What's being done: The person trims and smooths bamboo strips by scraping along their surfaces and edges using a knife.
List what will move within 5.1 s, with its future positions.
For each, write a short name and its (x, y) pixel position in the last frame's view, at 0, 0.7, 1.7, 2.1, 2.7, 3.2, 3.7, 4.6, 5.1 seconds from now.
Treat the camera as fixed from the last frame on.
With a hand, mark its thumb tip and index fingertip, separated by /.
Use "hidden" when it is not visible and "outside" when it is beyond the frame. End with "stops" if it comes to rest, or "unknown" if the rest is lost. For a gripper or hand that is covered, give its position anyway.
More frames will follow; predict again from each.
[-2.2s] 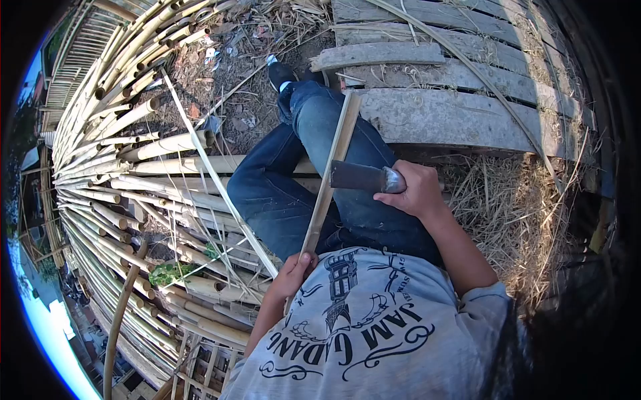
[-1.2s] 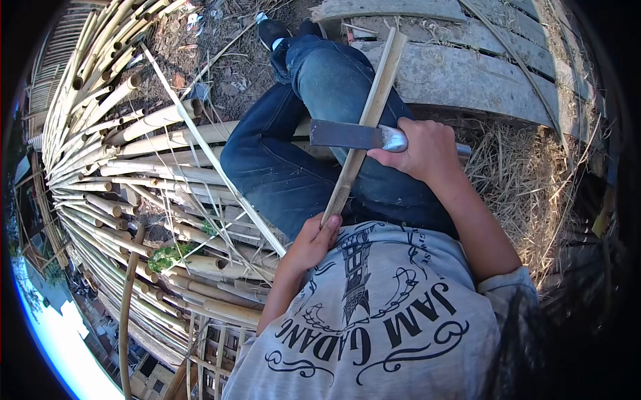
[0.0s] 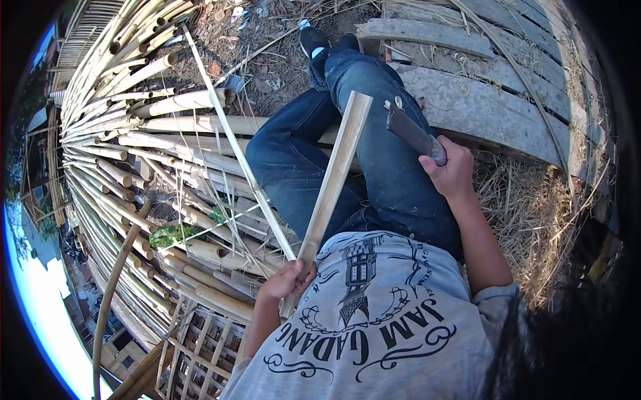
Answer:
flat bamboo strip: (330, 190) (400, 132) (352, 202) (338, 184) (397, 141) (392, 140) (357, 182) (355, 159) (393, 144)
broad knife with metal handle: (425, 143) (406, 145) (408, 136) (437, 133) (420, 159) (412, 153) (405, 157) (420, 165) (414, 156)
left hand: (297, 260)/(306, 280) (363, 201)/(356, 227) (319, 268)/(323, 280) (295, 271)/(307, 288) (368, 216)/(346, 210) (353, 219)/(345, 208) (322, 252)/(314, 236) (323, 245)/(323, 226) (354, 229)/(357, 204)
right hand: (412, 159)/(438, 157) (404, 163)/(432, 157) (399, 149)/(429, 153) (426, 143)/(438, 146) (416, 177)/(443, 167) (408, 170)/(435, 163) (398, 171)/(432, 161) (414, 182)/(441, 167) (410, 173)/(437, 164)

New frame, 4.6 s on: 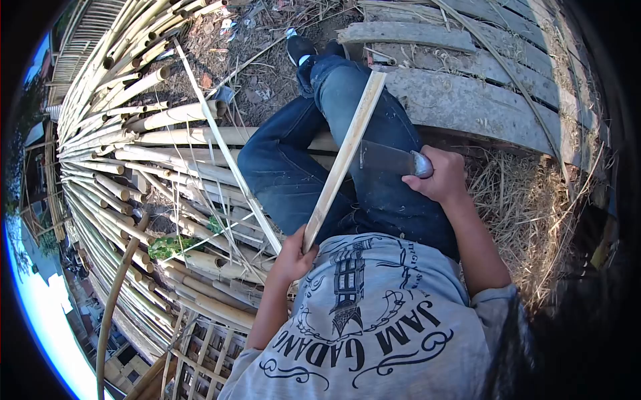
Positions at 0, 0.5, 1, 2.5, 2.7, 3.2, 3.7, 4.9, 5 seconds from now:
flat bamboo strip: (343, 162) (379, 144) (365, 168) (368, 161) (368, 163) (373, 166) (371, 161) (382, 163) (382, 164)
broad knife with metal handle: (405, 163) (398, 154) (401, 144) (396, 152) (397, 152) (468, 96) (436, 120) (405, 163) (400, 167)
left hand: (315, 248)/(315, 230) (344, 230)/(346, 206) (331, 252)/(335, 230) (339, 238)/(337, 242) (339, 240)/(337, 242) (343, 240)/(340, 243) (346, 233)/(339, 237) (348, 229)/(347, 228) (347, 230)/(346, 227)
right hand: (399, 179)/(426, 164) (395, 171)/(423, 161) (393, 157)/(419, 155) (391, 167)/(419, 160) (390, 168)/(421, 160) (459, 106)/(470, 121) (441, 145)/(446, 138) (413, 178)/(421, 174) (415, 181)/(423, 176)

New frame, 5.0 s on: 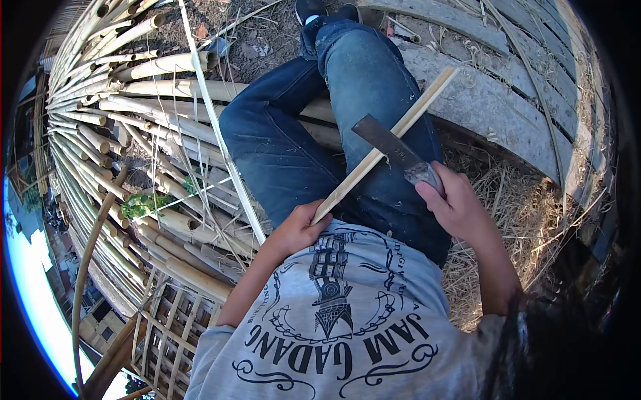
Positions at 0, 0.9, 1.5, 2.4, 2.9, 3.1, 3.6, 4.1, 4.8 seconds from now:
flat bamboo strip: (383, 149) (401, 132) (396, 138) (397, 144) (397, 144) (396, 146) (396, 146) (397, 144) (402, 139)
broad knife with metal handle: (407, 160) (434, 149) (456, 142) (486, 137) (487, 142) (482, 144) (476, 148) (466, 151) (471, 148)
left hand: (331, 217)/(330, 212) (352, 201)/(338, 196) (337, 191)/(321, 184) (335, 196)/(318, 187) (337, 195)/(317, 187) (336, 194)/(318, 186) (337, 194)/(318, 187) (340, 192)/(320, 186) (356, 191)/(326, 182)
right hand: (421, 182)/(429, 176) (436, 173)/(436, 178) (446, 158)/(441, 158) (482, 150)/(475, 155) (481, 151)/(472, 158) (477, 156)/(470, 165) (469, 160)/(460, 159) (460, 165)/(453, 171) (461, 164)/(453, 164)

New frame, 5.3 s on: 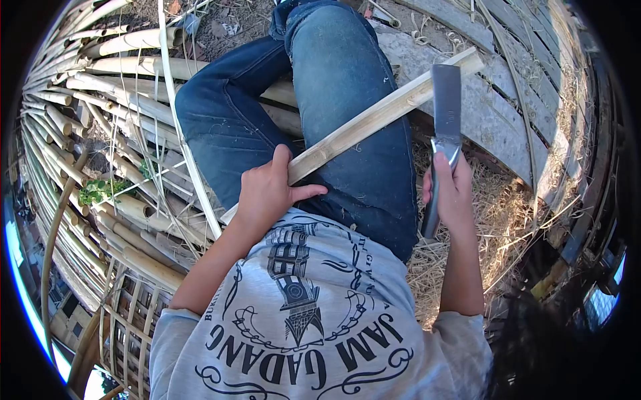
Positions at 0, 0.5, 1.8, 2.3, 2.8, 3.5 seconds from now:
flat bamboo strip: (373, 120) (377, 119) (339, 103) (290, 122) (272, 150) (351, 99)
broad knife with metal handle: (447, 138) (447, 135) (374, 122) (346, 122) (366, 106) (393, 119)
left hand: (323, 192)/(282, 164) (325, 196)/(284, 163) (310, 147)/(302, 171) (271, 159)/(265, 182) (237, 212)/(234, 233) (324, 129)/(314, 165)
right hand: (449, 150)/(437, 148) (434, 150)/(427, 159) (396, 144)/(400, 125) (368, 140)/(376, 119) (382, 134)/(391, 117) (396, 133)/(408, 131)

